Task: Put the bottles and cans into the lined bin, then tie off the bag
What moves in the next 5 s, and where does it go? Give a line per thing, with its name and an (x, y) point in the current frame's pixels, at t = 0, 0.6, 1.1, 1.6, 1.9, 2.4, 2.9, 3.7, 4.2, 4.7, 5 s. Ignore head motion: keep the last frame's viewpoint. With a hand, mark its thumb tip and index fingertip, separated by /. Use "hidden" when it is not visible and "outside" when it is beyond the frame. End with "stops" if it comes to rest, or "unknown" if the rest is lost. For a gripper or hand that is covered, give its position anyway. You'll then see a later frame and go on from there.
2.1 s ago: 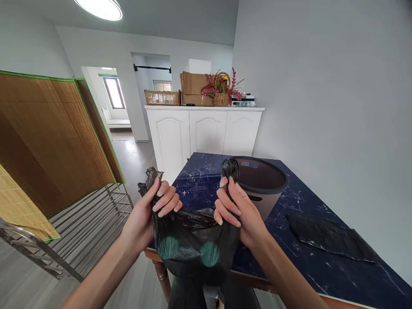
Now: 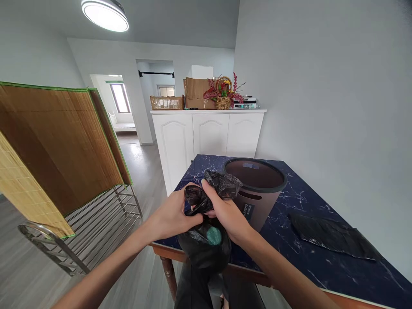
filled black trash bag: (205, 230) (213, 237) (214, 240) (207, 239) (208, 240) (207, 235) (206, 238) (207, 247) (287, 194) (316, 175) (326, 169)
left hand: (202, 213)/(205, 202) (204, 211)/(203, 223) (206, 214)/(205, 219) (216, 192)/(220, 201) (208, 187)/(214, 196) (193, 192)/(193, 197) (197, 185)/(199, 192) (198, 187)/(202, 195) (182, 193)/(191, 195) (191, 198)/(191, 202) (190, 202)/(188, 206)
right hand: (202, 181)/(195, 195) (218, 213)/(217, 225) (225, 204)/(211, 206) (223, 203)/(207, 205) (222, 208)/(207, 208) (237, 233)/(228, 238) (215, 229)/(212, 211) (215, 230)/(212, 231) unknown

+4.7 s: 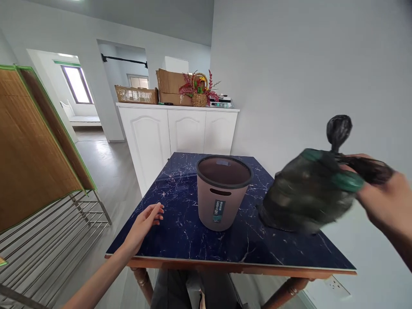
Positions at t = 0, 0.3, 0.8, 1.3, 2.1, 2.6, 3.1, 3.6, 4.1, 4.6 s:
filled black trash bag: (274, 173) (282, 166) (261, 176) (272, 174) (272, 179) stops
black bin liner: (274, 220) (274, 220) (274, 220) (274, 220) (274, 220) (289, 197) (305, 168) (234, 221) (213, 221) (201, 243)
left hand: (162, 204)/(164, 208) (162, 208)/(161, 212) (170, 199)/(167, 203) (173, 199)/(170, 203) (171, 207)/(168, 209) (169, 211)/(167, 212) (185, 218)/(187, 221) (205, 227)/(209, 228) (184, 218)/(182, 226) (169, 194)/(167, 211)

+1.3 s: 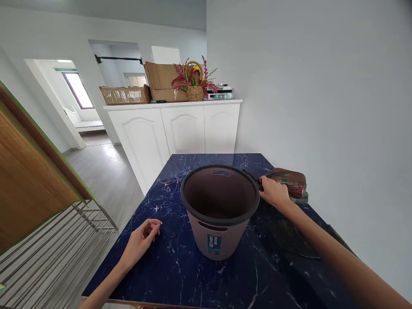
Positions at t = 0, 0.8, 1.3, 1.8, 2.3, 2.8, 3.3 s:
filled black trash bag: (288, 185) (288, 196) stops
black bin liner: (299, 239) (299, 239) (301, 241) (271, 287) outside (190, 306) outside
left hand: (162, 224)/(162, 224) (157, 239)/(158, 236) (154, 245)/(157, 240) (169, 264)/(175, 260) outside/(196, 302) outside (102, 294)/(112, 306)
right hand: (258, 187)/(260, 182) (293, 254)/(290, 233) (292, 251)/(288, 245) (293, 268)/(273, 246) (251, 285)/(232, 256) outside/(218, 263) outside/(214, 290)

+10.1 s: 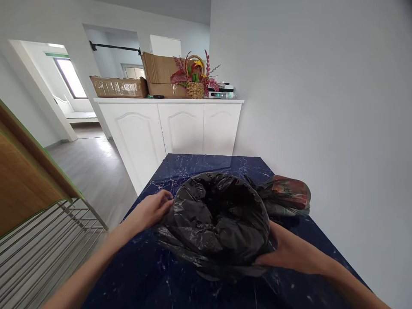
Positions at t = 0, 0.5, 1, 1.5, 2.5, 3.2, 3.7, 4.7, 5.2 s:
filled black trash bag: (286, 196) (286, 196) (286, 196) (286, 196) (272, 193) (271, 192) (272, 195) (199, 204) (204, 209)
mauve plastic waste bin: (218, 230) (222, 232) (219, 235) (308, 257) (332, 257) stops
black bin liner: (216, 223) (220, 223) (216, 216) (316, 235) (340, 236) stops
left hand: (174, 198)/(173, 197) (190, 275)/(177, 207) (159, 280)/(157, 243) (158, 277)/(158, 245) (155, 279)/(158, 254) (190, 221)/(193, 212) (188, 221)/(192, 214) (179, 215)/(184, 206) (184, 220)/(188, 208)
right hand: (257, 260)/(247, 203) (244, 280)/(258, 221) (235, 282)/(229, 261) outside/(367, 296) (250, 212)/(255, 199) (241, 204)/(244, 192) (243, 200)/(246, 195) (199, 232)/(189, 219) (206, 225)/(200, 217)

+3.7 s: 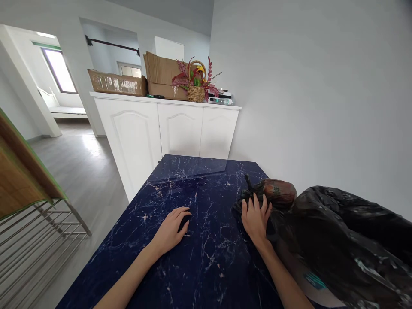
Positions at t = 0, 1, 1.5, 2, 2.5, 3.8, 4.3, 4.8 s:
filled black trash bag: (270, 197) (200, 206) (205, 211) (198, 209) (200, 213) (194, 216) stops
left hand: (189, 222)/(192, 215) (180, 216)/(185, 207) (186, 221)/(191, 208) (167, 208)/(176, 201) (180, 218)/(188, 205) (154, 209)/(150, 194) (166, 222)/(166, 218) (175, 227)/(175, 222)
right hand: (244, 202)/(246, 197) (203, 233)/(193, 218) (210, 226)/(204, 217) (222, 216)/(221, 221) (213, 226)/(208, 220) (202, 239)/(195, 236) (204, 240)/(190, 232) (207, 235)/(196, 221)

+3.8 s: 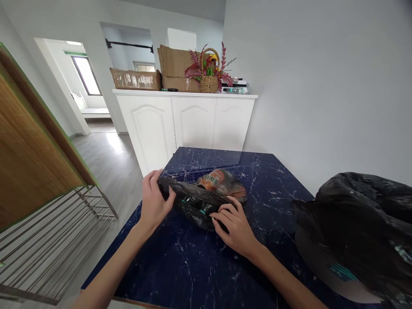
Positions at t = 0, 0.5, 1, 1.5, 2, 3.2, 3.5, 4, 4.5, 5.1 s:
filled black trash bag: (207, 197) (208, 198) (207, 197) (206, 198) (205, 203) (211, 216) stops
clear bottle with teal cap: hidden (186, 204) (186, 204) (186, 206) (130, 196) (150, 179) stops
clear bottle with teal cap: hidden (208, 214) (208, 214) (208, 214) (208, 214) (183, 217) (182, 204) (159, 200) (122, 198) (132, 194)
left hand: (171, 190)/(166, 176) (181, 203)/(181, 200) (190, 208)/(190, 203) (187, 208)/(182, 208) (98, 185)/(95, 176) (144, 170)/(139, 163) (181, 243)/(184, 203) (169, 224)/(168, 202) (145, 210)/(135, 198) (147, 206)/(132, 198)
right hand: (215, 219)/(209, 216) (217, 221)/(203, 213) (220, 217)/(209, 203) (219, 219)/(204, 210) (218, 220)/(204, 215) (190, 194)/(190, 180) (184, 183)/(187, 170) (192, 181)/(191, 167) (194, 183)/(189, 176) (211, 244)/(200, 239)

